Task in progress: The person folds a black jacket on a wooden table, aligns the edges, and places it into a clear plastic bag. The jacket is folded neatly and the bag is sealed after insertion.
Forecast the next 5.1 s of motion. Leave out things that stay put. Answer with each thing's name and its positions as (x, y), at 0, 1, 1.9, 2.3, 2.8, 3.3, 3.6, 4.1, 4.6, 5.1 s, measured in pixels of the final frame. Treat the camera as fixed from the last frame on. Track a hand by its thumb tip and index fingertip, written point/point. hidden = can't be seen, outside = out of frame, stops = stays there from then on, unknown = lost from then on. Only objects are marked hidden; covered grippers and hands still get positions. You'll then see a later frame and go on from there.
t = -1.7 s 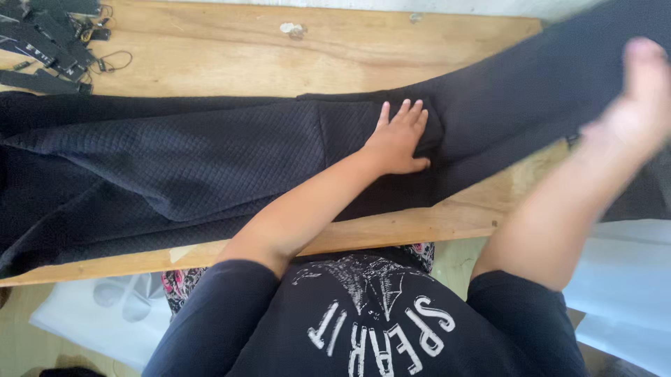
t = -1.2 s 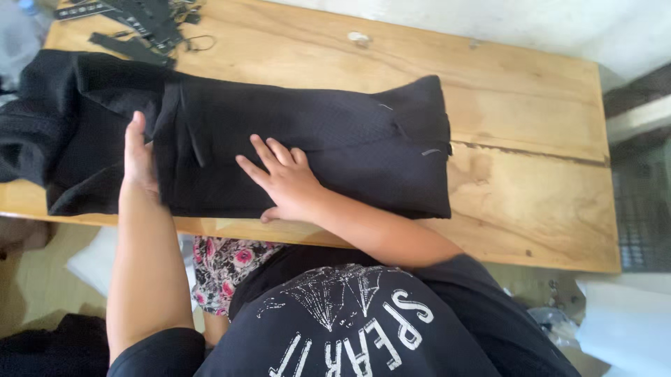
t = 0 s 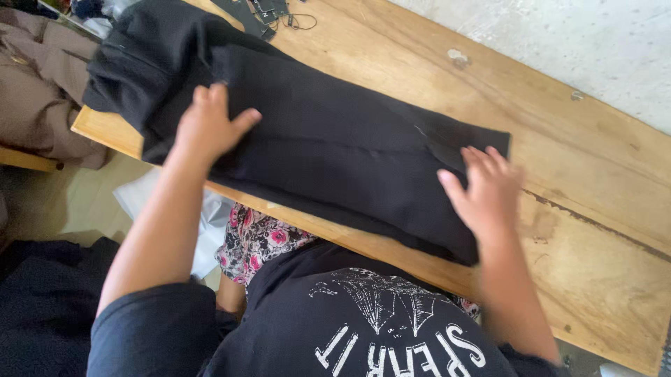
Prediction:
black quilted jacket: (294, 136) (297, 145) (300, 143) (300, 146) (305, 149) (305, 147) (303, 146) (303, 148) (307, 147) (310, 145)
right hand: (441, 174)/(466, 150) (467, 198)/(489, 172) (434, 199)/(466, 161) (434, 159)/(440, 149) (470, 196)/(471, 198) (550, 297)/(554, 291) (571, 325)/(576, 304) (451, 223)/(459, 229) (444, 164)/(445, 165) (450, 200)/(452, 203)

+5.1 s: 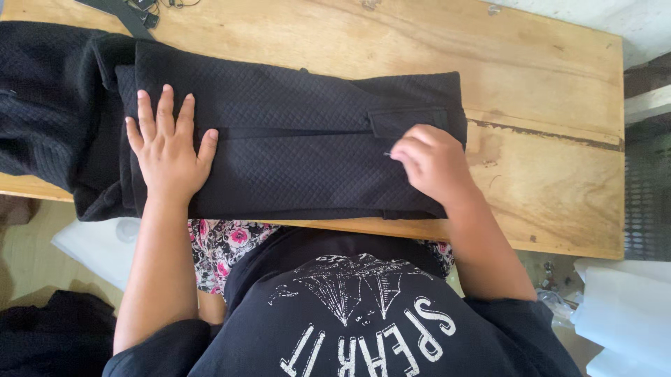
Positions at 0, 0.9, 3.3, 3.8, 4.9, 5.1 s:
black quilted jacket: (236, 131) (220, 131) (244, 131) (294, 131) (313, 141) (335, 144)
left hand: (215, 132)/(189, 98) (220, 142)/(189, 100) (232, 147)/(199, 94) (224, 136)/(200, 93) (292, 165)/(263, 83) (329, 187)/(316, 99)
right hand: (397, 156)/(400, 158) (375, 147)/(384, 101) outside (279, 188)/(262, 159) (464, 173)/(479, 144) (494, 203)/(506, 151)

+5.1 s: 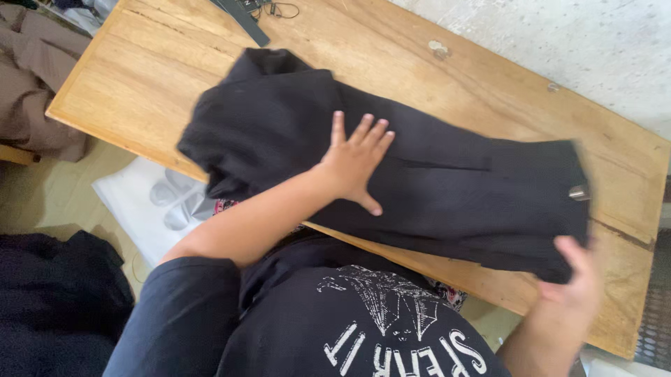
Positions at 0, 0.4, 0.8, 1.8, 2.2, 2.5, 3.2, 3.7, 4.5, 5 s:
black quilted jacket: (393, 178) (423, 146) (341, 138) (363, 154) (358, 140) (386, 107) (354, 125) (362, 134) (365, 118) (366, 125)
left hand: (376, 217)/(388, 131) (361, 142)/(370, 132) (271, 110)/(280, 111) (289, 153)/(284, 152) (312, 113)/(303, 104) (298, 117)/(291, 69) (380, 192)/(389, 167) (355, 165)/(360, 158) (318, 167)/(298, 137) (299, 129)/(317, 113)
right hand: (542, 282)/(565, 233) (515, 210)/(564, 165) (333, 163)/(331, 118) (418, 129)/(442, 121) (410, 95)/(421, 70) (458, 122)/(474, 81) (409, 170)/(432, 142) (443, 164)/(435, 137) (363, 188)/(354, 167) (427, 129)/(425, 127)

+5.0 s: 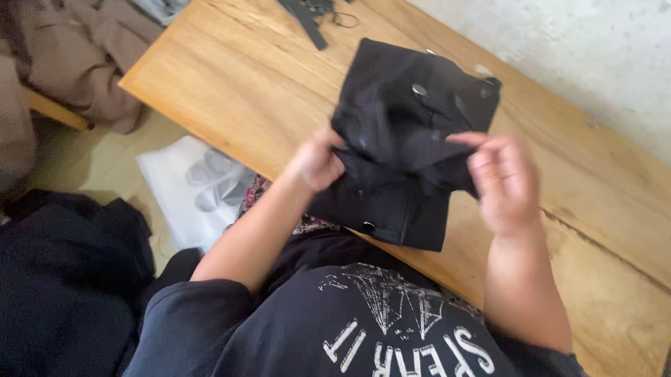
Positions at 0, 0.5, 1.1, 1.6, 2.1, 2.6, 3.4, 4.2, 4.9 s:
black quilted jacket: (411, 145) (409, 143) (413, 151) (416, 165) (400, 162) (405, 167) (413, 167) (402, 176) (400, 180)
black hang tag with string: hidden hidden hidden hidden (305, 14) hidden hidden (494, 316) (492, 318)
left hand: (340, 138)/(359, 125) (346, 166)/(349, 125) (386, 150)/(381, 113) (360, 160)/(359, 135) (342, 26)/(340, 20) unknown
right hand: (477, 159)/(475, 157) (405, 238)/(400, 210) (433, 212)/(429, 184) (401, 219)/(427, 172) (402, 230)/(425, 185) (430, 202)/(466, 162) (547, 317)/(561, 311) (416, 255)/(417, 252) (409, 258)/(412, 251)

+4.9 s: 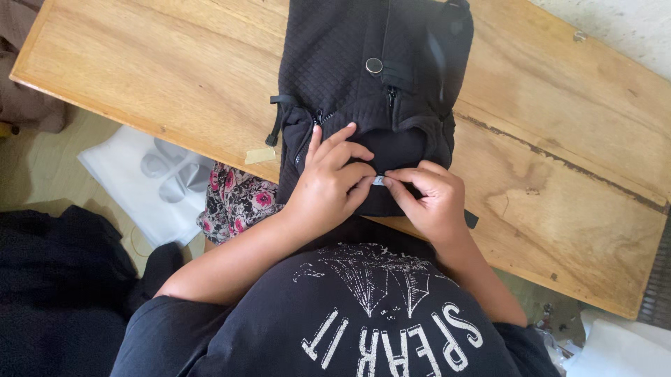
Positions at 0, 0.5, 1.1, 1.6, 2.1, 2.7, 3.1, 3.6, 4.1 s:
black hang tag with string: (468, 218) (461, 218) (459, 216) (457, 214) (460, 215) (457, 212) (462, 214) (427, 223) (405, 217)
left hand: (369, 180)/(369, 178) (363, 182)/(364, 180) (365, 181)/(366, 178) (363, 181)/(368, 175) (358, 186)/(370, 174) (358, 184)/(363, 168) (357, 179)/(357, 176) (362, 175)/(364, 170) (378, 175)/(390, 147)
right hand: (388, 180)/(389, 172) (381, 183)/(382, 177) (382, 182)/(383, 179) (376, 181)/(378, 178) (380, 185)/(383, 174) (373, 177)/(376, 169) (375, 183)/(380, 174) (424, 184)/(423, 176) (406, 170)/(406, 163)

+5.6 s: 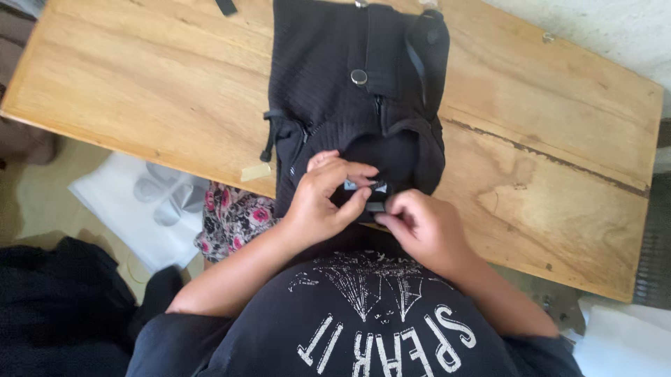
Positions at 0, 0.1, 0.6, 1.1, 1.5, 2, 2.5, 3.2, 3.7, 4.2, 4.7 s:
black quilted jacket: (359, 110) (359, 110) (358, 108) (357, 108) (337, 98) (340, 67) (350, 73) (371, 51) (371, 44) (361, 51) (450, 59)
black hang tag with string: (377, 207) (399, 211) (389, 124) (396, 117) (372, 101) (380, 69) hidden hidden hidden hidden hidden
clear plastic bag: (139, 207) (139, 207) (139, 207) (139, 207) (139, 207) (139, 207) (139, 207) (123, 194) (138, 200) (138, 200) (27, 185)
left hand: (365, 189)/(369, 165) (360, 186)/(356, 149) (333, 175)/(317, 136) (306, 116)/(311, 131) (330, 147)/(280, 115) (371, 169)/(334, 116) (423, 183)/(414, 123) (170, 178)/(137, 174) (121, 226)/(118, 229) (102, 221)/(106, 221) (65, 188)/(10, 165)
right hand: (380, 215)/(397, 206) (402, 209)/(415, 198) (376, 135)/(382, 106) (390, 130)/(432, 110) (364, 120)/(424, 60) (338, 144)/(379, 85) (387, 108)/(401, 39) (403, 90)/(404, 43) (405, 87)/(402, 56) (397, 96)/(399, 45) (459, 115)/(467, 83)

